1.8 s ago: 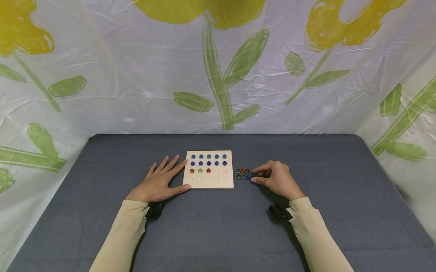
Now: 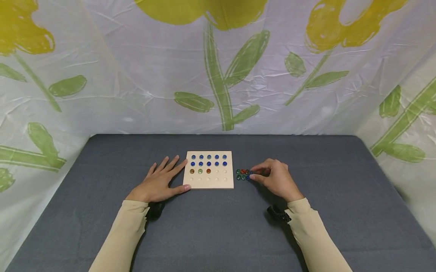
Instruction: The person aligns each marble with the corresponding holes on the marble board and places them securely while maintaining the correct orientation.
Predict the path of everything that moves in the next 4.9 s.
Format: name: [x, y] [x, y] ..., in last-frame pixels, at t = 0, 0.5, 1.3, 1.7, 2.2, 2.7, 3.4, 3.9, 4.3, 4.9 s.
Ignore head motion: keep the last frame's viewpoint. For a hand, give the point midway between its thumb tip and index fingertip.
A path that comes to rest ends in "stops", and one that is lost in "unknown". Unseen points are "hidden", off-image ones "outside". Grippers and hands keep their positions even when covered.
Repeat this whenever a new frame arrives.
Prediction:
light blue glass marble: [251, 173] [244, 172] [222, 170] [219, 169] stops
right hand: [247, 174] [239, 174] [219, 171] [215, 170] [212, 171] [213, 171] [239, 169] [247, 168] stops

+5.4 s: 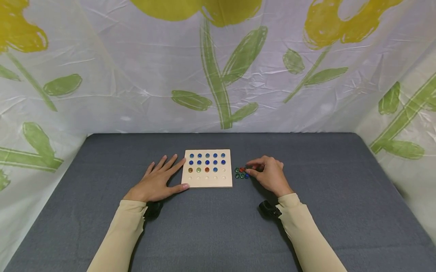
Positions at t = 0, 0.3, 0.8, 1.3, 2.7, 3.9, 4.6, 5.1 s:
amber swirled glass marble: [247, 168] [247, 168] [247, 168] [247, 168] [246, 166] [222, 165] [224, 167] [223, 169]
right hand: [242, 168] [242, 169] [242, 169] [242, 170] [241, 167] [218, 167] stops

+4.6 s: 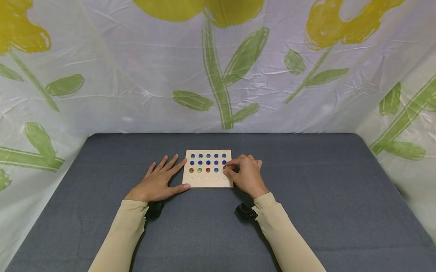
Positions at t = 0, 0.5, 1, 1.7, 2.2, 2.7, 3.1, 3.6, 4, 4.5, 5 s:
right hand: [220, 168] [219, 170] [222, 168] [237, 162] [241, 168] [243, 172] [243, 176] [243, 177] [242, 178] [244, 176] [238, 175]

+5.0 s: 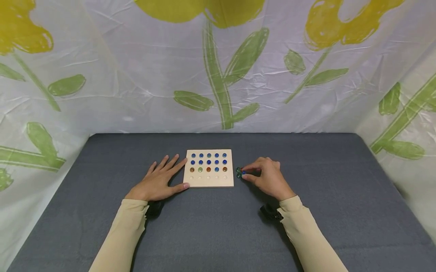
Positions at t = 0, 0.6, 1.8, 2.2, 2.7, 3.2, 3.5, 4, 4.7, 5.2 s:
dark blue glass marble: [243, 172] [221, 173] [193, 176] stops
right hand: [238, 174] [216, 175] [188, 177] [187, 177] [190, 177] [207, 174] [220, 172] [237, 168] stops

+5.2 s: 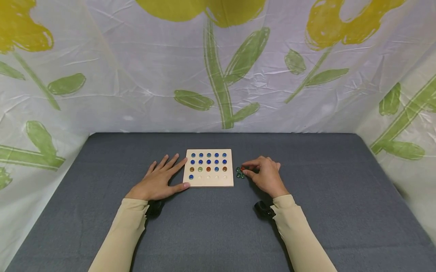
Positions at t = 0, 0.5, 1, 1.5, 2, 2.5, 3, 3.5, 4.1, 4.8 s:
red glass marble: [243, 168] [243, 168] [243, 169] [244, 167] [237, 167] [224, 171] [207, 174] [202, 177] stops
right hand: [239, 169] [238, 170] [238, 170] [238, 169] [232, 169] [220, 172] [201, 176] [196, 178] [195, 177] [201, 175]

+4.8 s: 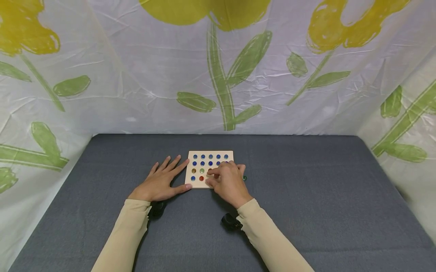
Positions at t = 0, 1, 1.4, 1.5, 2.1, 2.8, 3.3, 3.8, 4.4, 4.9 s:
green glass marble: [245, 178] [245, 178] [245, 178] [245, 178] [245, 177] [246, 177] [247, 177] [243, 175] [226, 175] [212, 177]
right hand: [203, 176] [227, 175] [237, 171] [239, 171] [239, 178] [240, 179] [241, 178] [238, 177] [220, 176] [207, 177]

